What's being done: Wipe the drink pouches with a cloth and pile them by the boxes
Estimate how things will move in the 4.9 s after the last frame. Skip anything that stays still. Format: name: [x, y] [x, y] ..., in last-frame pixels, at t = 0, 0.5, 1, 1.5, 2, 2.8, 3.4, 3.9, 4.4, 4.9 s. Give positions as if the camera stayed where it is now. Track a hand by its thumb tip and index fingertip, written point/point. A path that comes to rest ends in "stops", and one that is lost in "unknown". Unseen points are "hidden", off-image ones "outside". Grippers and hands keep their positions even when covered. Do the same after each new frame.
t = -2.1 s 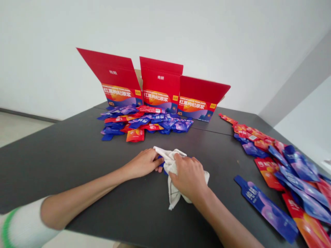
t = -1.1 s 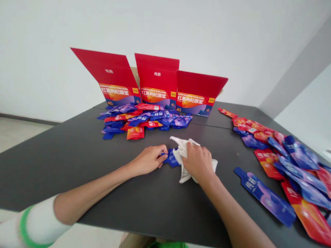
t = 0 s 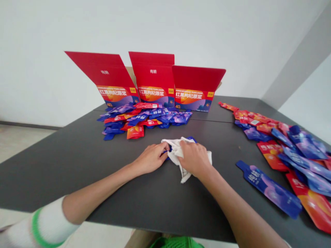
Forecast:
white cloth: [181, 157] [184, 155] [187, 152] [184, 157] [194, 151] [198, 154] [190, 158] [192, 161] [193, 164] [208, 149]
blue drink pouch: [173, 149] [173, 152] [176, 151] [173, 149] [179, 150] [121, 107] stops
blue drink pouch: [270, 189] [270, 189] [270, 189] [270, 189] [270, 189] [270, 189] [270, 189] [283, 191] [249, 142] [174, 136]
left hand: [170, 153]/[170, 153] [170, 153]/[170, 153] [170, 153]/[169, 153] [170, 153]/[169, 154] [169, 153]/[169, 154] [120, 115]/[121, 115] [192, 125]/[194, 118] [260, 192]/[274, 178] [233, 140]/[232, 140] [172, 129]/[168, 135]
right hand: [185, 150]/[187, 145] [185, 151]/[187, 146] [188, 150]/[190, 145] [186, 152]/[187, 147] [192, 148]/[195, 144] [196, 147]/[198, 145] [191, 152]/[193, 147] unknown

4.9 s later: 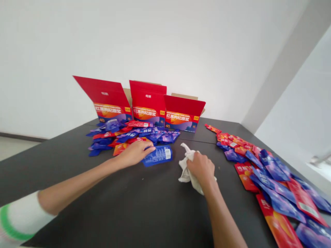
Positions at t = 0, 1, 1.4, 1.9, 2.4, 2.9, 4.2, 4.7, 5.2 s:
white cloth: [189, 169] [163, 173] [186, 159] [172, 170] [167, 172] [157, 183] [159, 182] [172, 169] [162, 179]
blue drink pouch: [158, 156] [153, 175] [159, 167] [155, 175] [154, 174] [158, 170] [160, 168] [159, 170] [161, 166]
left hand: [158, 149]/[153, 154] [153, 166]/[152, 169] [151, 167]/[155, 166] [153, 186]/[150, 170] [149, 175]/[147, 180] [150, 174]/[148, 180] [151, 173]/[150, 178] stops
right hand: [189, 160]/[193, 160] [166, 169]/[169, 166] [185, 153]/[189, 155] [173, 164]/[177, 161] [165, 171]/[169, 167] [161, 176]/[165, 170] [164, 172]/[167, 167] [167, 168]/[170, 164] [166, 172]/[169, 166]

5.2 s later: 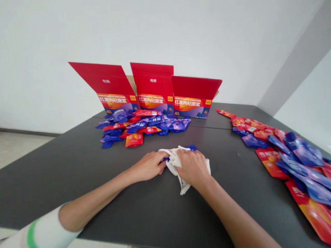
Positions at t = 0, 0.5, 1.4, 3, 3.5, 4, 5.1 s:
white cloth: [179, 167] [195, 154] [198, 160] [195, 163] [193, 163] [192, 163] [225, 171]
blue drink pouch: [178, 154] [179, 156] [99, 132] [68, 131] [90, 124] [103, 120] [101, 121]
left hand: [169, 162]/[168, 165] [169, 158]/[165, 163] [94, 135]/[91, 136] [134, 128]/[135, 124] unknown
right hand: [183, 159]/[184, 153] [197, 150]/[199, 148] [196, 152]/[197, 151] [194, 154]/[196, 152] [193, 156]/[195, 153] [193, 156]/[194, 153] [192, 158]/[191, 148]

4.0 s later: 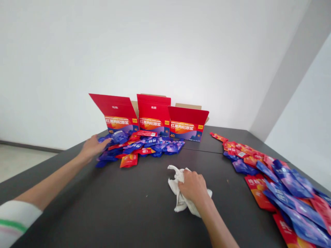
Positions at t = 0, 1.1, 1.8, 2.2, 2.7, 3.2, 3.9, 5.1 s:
white cloth: [181, 190] [211, 200] [187, 197] [188, 181] [183, 184] [181, 191] [204, 178] [187, 185]
blue drink pouch: [244, 167] [247, 168] [215, 157] [174, 180] [175, 184] [173, 185] [183, 178] [178, 187]
left hand: [120, 134]/[111, 132] [250, 177]/[252, 163] [206, 154]/[207, 153] [167, 171]/[170, 171] [171, 177]/[173, 179] [171, 177]/[173, 179] [180, 190]/[184, 176] [176, 180]/[175, 181]
right hand: [182, 182]/[184, 178] [180, 184]/[180, 173] [190, 185]/[190, 178] [189, 175]/[193, 171] [183, 179]/[187, 176] [183, 182]/[186, 178] [204, 165]/[207, 164] [187, 180]/[190, 177]

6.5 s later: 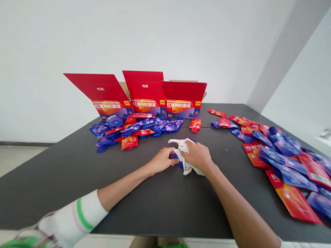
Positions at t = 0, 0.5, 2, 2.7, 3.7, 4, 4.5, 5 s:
white cloth: [186, 156] [190, 153] [189, 153] [197, 153] [190, 159] [191, 159] [202, 155] [173, 171]
blue drink pouch: [178, 158] [180, 159] [180, 158] [134, 108] [112, 120] stops
red drink pouch: [195, 125] [195, 125] [195, 125] [195, 125] [195, 125] [195, 123] [183, 136] [159, 179]
left hand: [179, 162]/[179, 160] [181, 163]/[179, 161] [181, 163]/[174, 163] [130, 113]/[129, 121] [179, 121]/[177, 108] [206, 136]/[203, 125] [169, 139]/[181, 134] [158, 177]/[163, 181]
right hand: [185, 152]/[188, 147] [187, 150]/[189, 147] [188, 151]/[190, 147] [196, 146]/[198, 146] [190, 152]/[191, 149] [190, 153]/[192, 150] [204, 144]/[205, 145] [172, 163]/[175, 157]

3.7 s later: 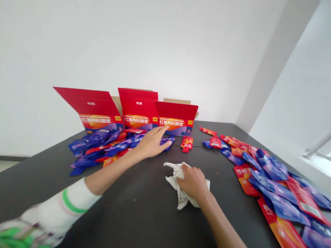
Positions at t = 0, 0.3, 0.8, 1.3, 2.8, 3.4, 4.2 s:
white cloth: [181, 185] [182, 185] [194, 181] [160, 201] [154, 201] [154, 197] [158, 195]
red drink pouch: [187, 143] [188, 142] [175, 157] [143, 214] [159, 183] [156, 185] [157, 185]
left hand: [170, 142]/[169, 128] [198, 157]/[196, 145] [159, 162]/[172, 156] [141, 211]/[147, 217] [143, 196]/[144, 202] [142, 198]/[143, 204] [143, 196]/[146, 202]
right hand: [181, 177]/[182, 173] [181, 178]/[183, 174] [195, 168]/[197, 168] [160, 191]/[164, 183] [154, 194]/[158, 185] [157, 192]/[160, 183] [159, 190]/[162, 182]

